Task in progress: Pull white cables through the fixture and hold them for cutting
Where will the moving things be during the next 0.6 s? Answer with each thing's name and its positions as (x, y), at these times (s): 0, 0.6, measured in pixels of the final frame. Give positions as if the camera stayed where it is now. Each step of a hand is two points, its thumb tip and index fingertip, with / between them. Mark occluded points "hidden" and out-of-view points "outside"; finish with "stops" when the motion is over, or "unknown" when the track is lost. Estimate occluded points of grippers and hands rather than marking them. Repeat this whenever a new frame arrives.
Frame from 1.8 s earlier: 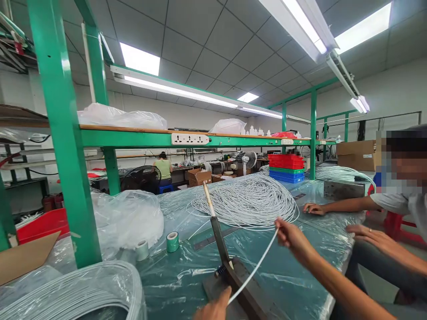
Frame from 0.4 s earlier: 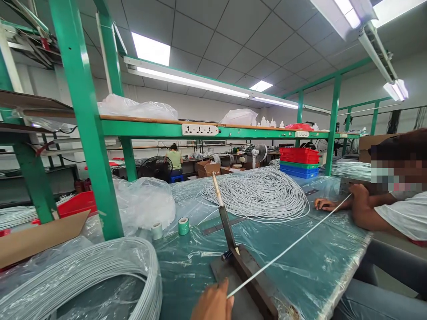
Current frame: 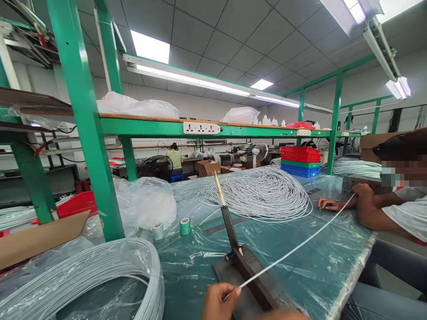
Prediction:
right hand: (231, 315)/outside (221, 176)/(218, 186)

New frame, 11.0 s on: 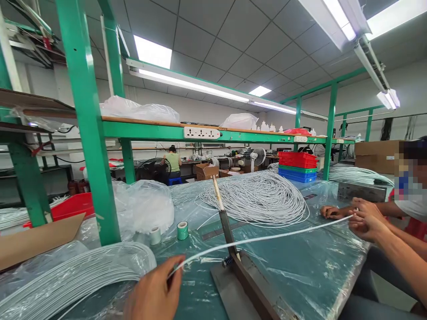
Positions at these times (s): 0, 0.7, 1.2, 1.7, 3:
white cable: (260, 238) (264, 269) (287, 261) (287, 250) (251, 278)
cutter lever with wooden handle: (222, 208) (222, 208) (222, 208) (222, 208) (285, 264)
right hand: (349, 209)/(350, 212) (221, 282)/(209, 312) (186, 298)/outside (234, 248)/(226, 256) (299, 266)/(289, 259)

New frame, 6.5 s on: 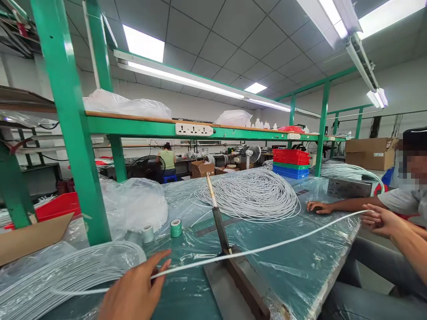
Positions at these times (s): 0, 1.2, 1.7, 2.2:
white cable: (257, 251) (274, 260) (264, 252) (256, 260)
left hand: (163, 264)/(170, 253) (234, 292)/(235, 288) (229, 277)/(225, 294) (229, 278)/(222, 294)

